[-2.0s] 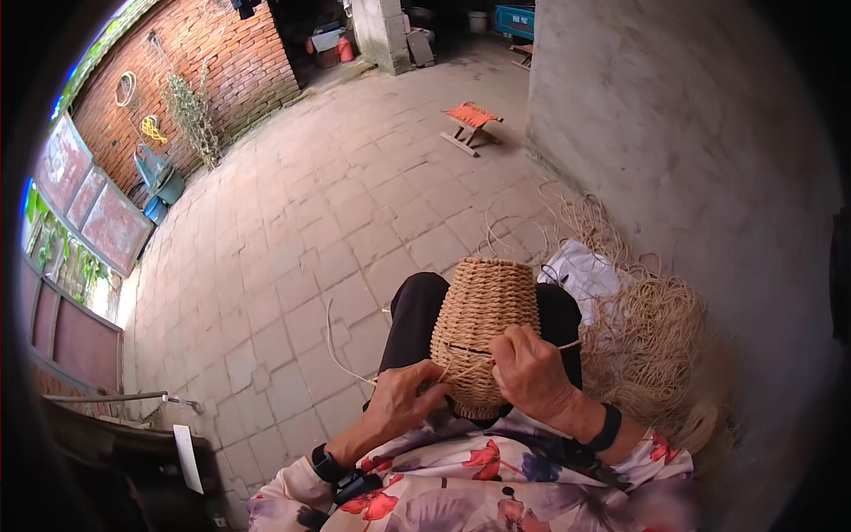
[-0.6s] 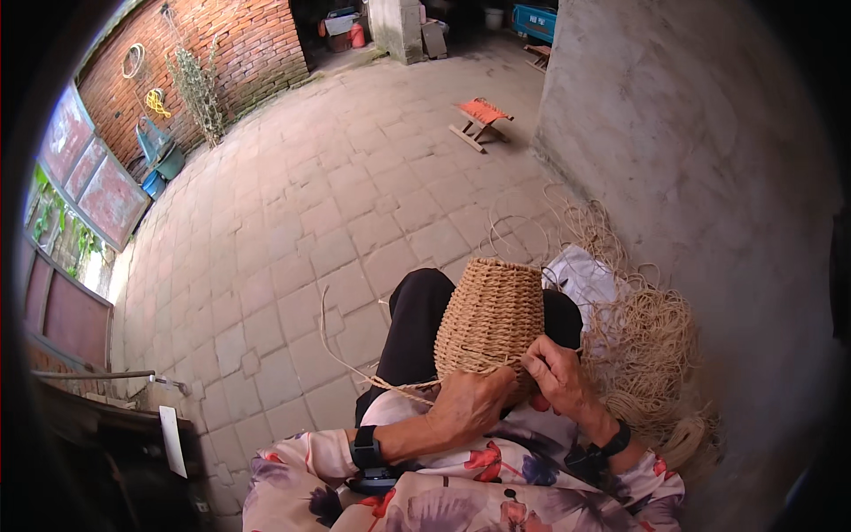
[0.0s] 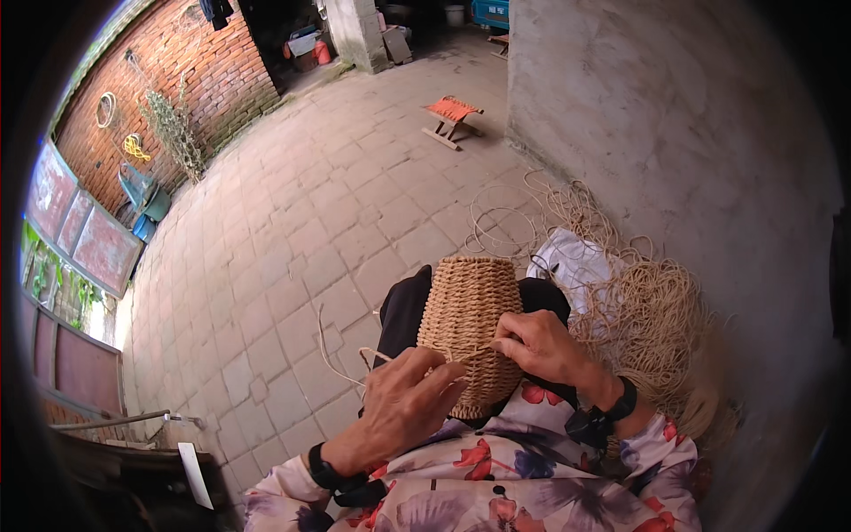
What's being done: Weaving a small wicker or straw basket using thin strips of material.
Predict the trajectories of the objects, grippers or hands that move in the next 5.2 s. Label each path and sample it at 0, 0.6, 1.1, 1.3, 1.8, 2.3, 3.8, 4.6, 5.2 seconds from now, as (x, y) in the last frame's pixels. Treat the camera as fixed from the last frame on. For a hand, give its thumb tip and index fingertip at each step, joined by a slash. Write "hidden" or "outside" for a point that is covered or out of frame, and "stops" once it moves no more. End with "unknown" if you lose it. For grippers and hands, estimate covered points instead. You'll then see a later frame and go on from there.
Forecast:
twisted straw cord: (465, 356) (461, 353) (460, 349) (458, 344) (479, 340) (515, 353) (458, 350) (481, 374) (498, 380)
left hand: (456, 385)/(460, 372) (439, 371)/(437, 367) (435, 359)/(429, 355) (432, 343)/(433, 332) (470, 353)/(468, 337) (458, 354)/(452, 349) (466, 359)/(469, 343) (475, 365)/(479, 353) (474, 365)/(479, 354)
right hand: (495, 344)/(505, 339) (488, 348)/(499, 346) (490, 343)/(501, 341) (494, 342)/(502, 341) (486, 326)/(500, 338) (543, 340)/(530, 349) (499, 346)/(500, 337) (509, 354)/(503, 349) (496, 349)/(492, 336)

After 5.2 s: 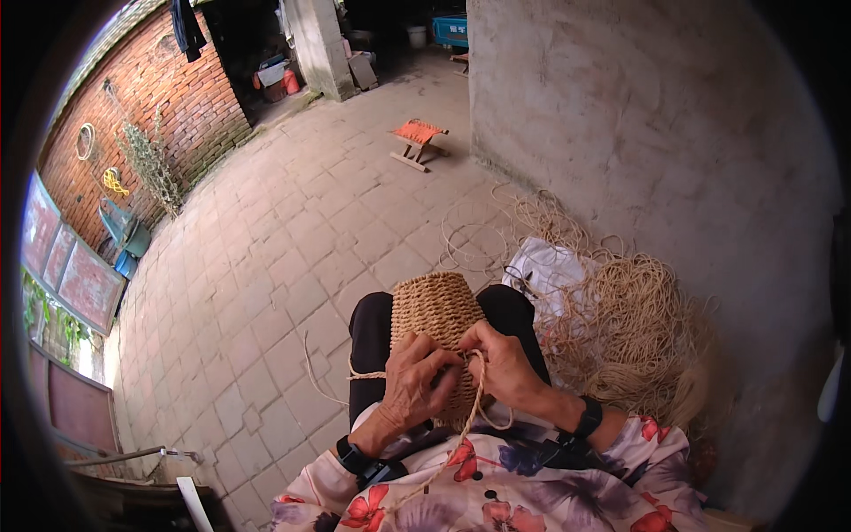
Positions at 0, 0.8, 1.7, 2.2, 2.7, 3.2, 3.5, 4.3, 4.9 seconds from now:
small woven straw basket: (440, 346) (439, 346) (438, 347) (443, 372) (447, 347) stops
twisted straw cord: (479, 386) (485, 332) (445, 341) (375, 357) (306, 368) (368, 413) (368, 413) (465, 359) (479, 430)
left hand: (452, 372)/(455, 360) (449, 345)/(438, 351) (427, 339)/(428, 343) (440, 364)/(436, 351) (427, 343)/(429, 364) (401, 318)/(403, 299) (425, 323)/(406, 294) (431, 368)/(427, 356) (462, 361)/(465, 345)
right hand: (472, 355)/(466, 344) (468, 352)/(468, 330) (457, 349)/(454, 337) (278, 335)/(243, 323) (445, 278)/(449, 273) (483, 286)/(485, 276) (481, 279)/(480, 277) (484, 373)/(503, 351) (480, 355)/(486, 350)

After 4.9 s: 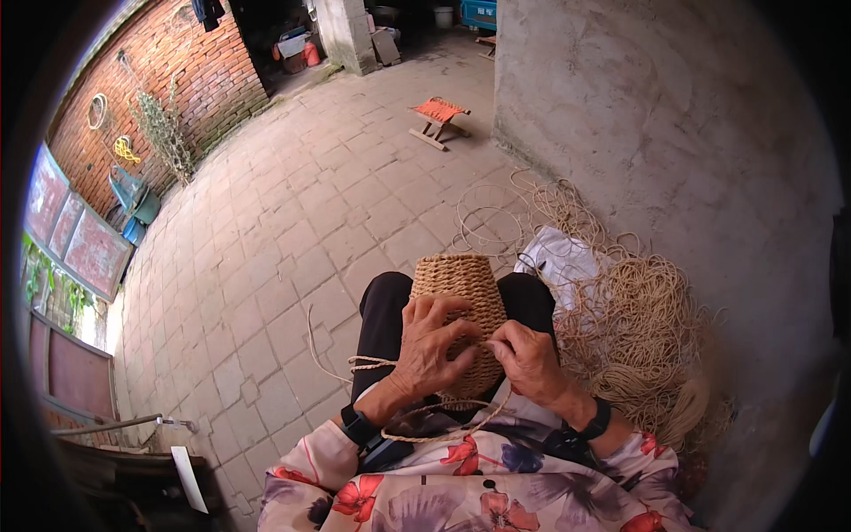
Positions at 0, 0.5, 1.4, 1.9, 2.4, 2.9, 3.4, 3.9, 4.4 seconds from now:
twisted straw cord: (481, 423) (468, 409) (376, 349) (386, 354) (374, 323) (376, 328) (370, 331) (369, 323) (373, 342)
left hand: (471, 350)/(476, 334) (472, 349)/(471, 337) (471, 340)/(469, 320) (471, 340)/(465, 329) (475, 328)/(462, 330) (472, 339)/(460, 334) (476, 336)/(458, 333) (472, 342)/(465, 335) (470, 334)/(468, 323)
right hand: (490, 346)/(497, 341) (481, 322)/(485, 336) (439, 324)/(439, 312) (489, 330)/(492, 323) (496, 317)/(501, 315) (488, 334)/(486, 322) (480, 331)/(489, 331) (481, 350)/(492, 343) (473, 347)/(482, 328)

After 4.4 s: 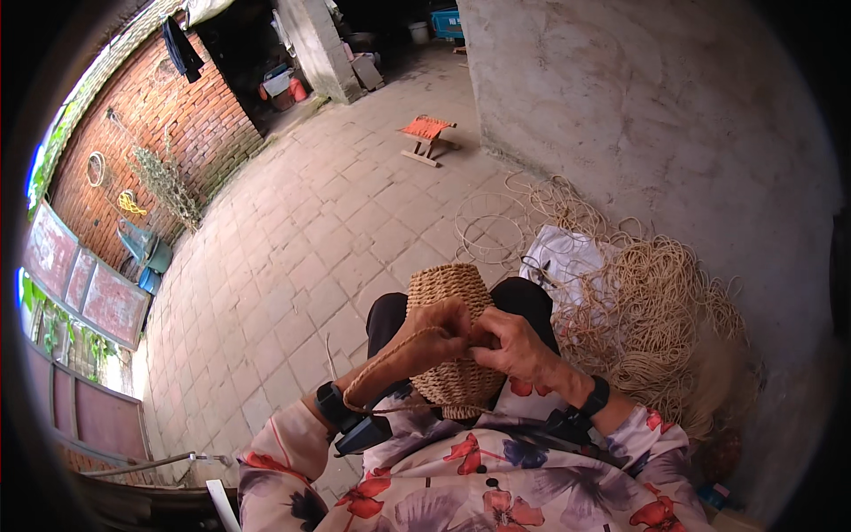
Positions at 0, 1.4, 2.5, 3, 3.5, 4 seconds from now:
twisted straw cord: (379, 360) (415, 426) (404, 382) (402, 391) (399, 387) (390, 382)
left hand: (465, 343)/(462, 333) (454, 356)/(460, 342) (429, 363)/(422, 361) (434, 364)/(429, 363) (430, 363)/(423, 365) (443, 348)/(445, 358)
right hand: (470, 355)/(477, 336) (471, 340)/(458, 332) (502, 330)/(515, 325) (465, 343)/(482, 347) (478, 340)/(492, 345) (477, 339)/(484, 338)

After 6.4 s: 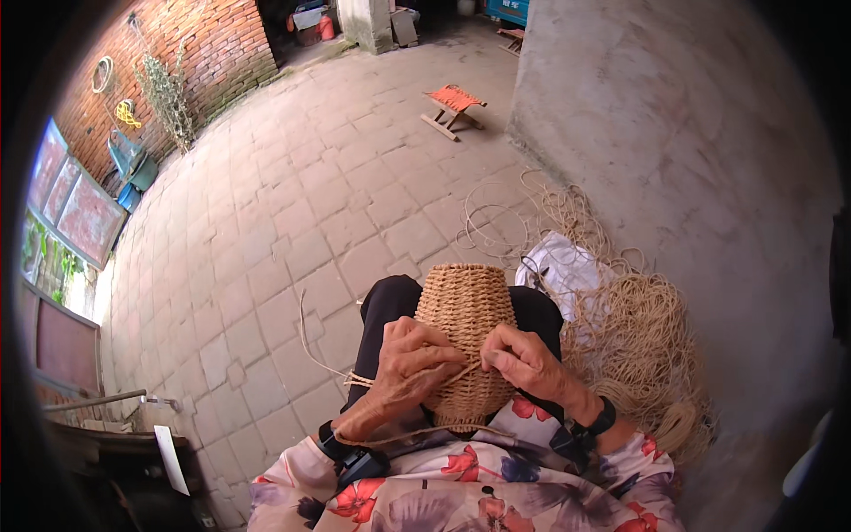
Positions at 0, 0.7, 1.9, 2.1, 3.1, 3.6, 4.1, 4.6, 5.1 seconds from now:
twisted straw cord: (406, 396) (414, 389) (504, 394) (513, 390) (508, 433) stops
left hand: (452, 368)/(458, 356) (463, 361)/(460, 363) (471, 360)/(473, 352) (472, 361)/(472, 353) (462, 359)/(460, 342) (462, 358)/(477, 346) (463, 356)/(467, 349) stops
right hand: (491, 355)/(493, 361) (488, 353)/(490, 358) (482, 360)/(493, 359) (569, 330)/(566, 326) (479, 358)/(485, 350) stops

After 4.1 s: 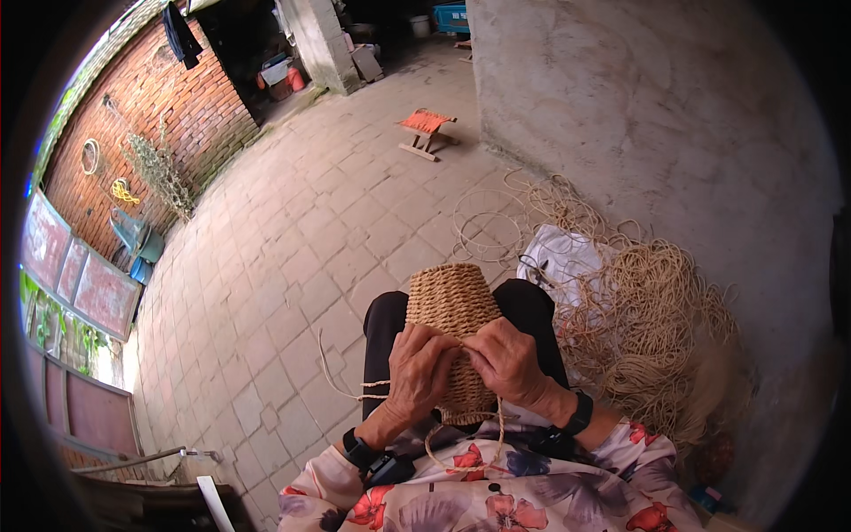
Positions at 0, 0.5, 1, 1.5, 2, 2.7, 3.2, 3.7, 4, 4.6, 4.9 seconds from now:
twisted straw cord: (501, 419) (502, 419) (504, 420) (503, 403) (493, 405) (529, 406) (536, 402) (540, 406) (534, 408) (519, 399) (519, 397)
left hand: (452, 351)/(453, 344) (452, 352)/(451, 345) (455, 351)/(452, 344) (458, 359)/(451, 352) (456, 351)/(449, 348) (451, 365)/(440, 366) (455, 353)/(445, 348) (451, 352)/(443, 347) (450, 357)/(443, 352) (412, 329)/(408, 323) (405, 334)/(406, 331)
right hand: (470, 351)/(470, 344) (471, 350)/(470, 343) (472, 351)/(470, 344) (464, 337)/(466, 337) (475, 348)/(476, 338) (481, 331)/(490, 331) (487, 331)/(488, 321) (471, 337)/(471, 332) (463, 347)/(461, 341) (488, 315)/(490, 309) (491, 308)/(500, 309)

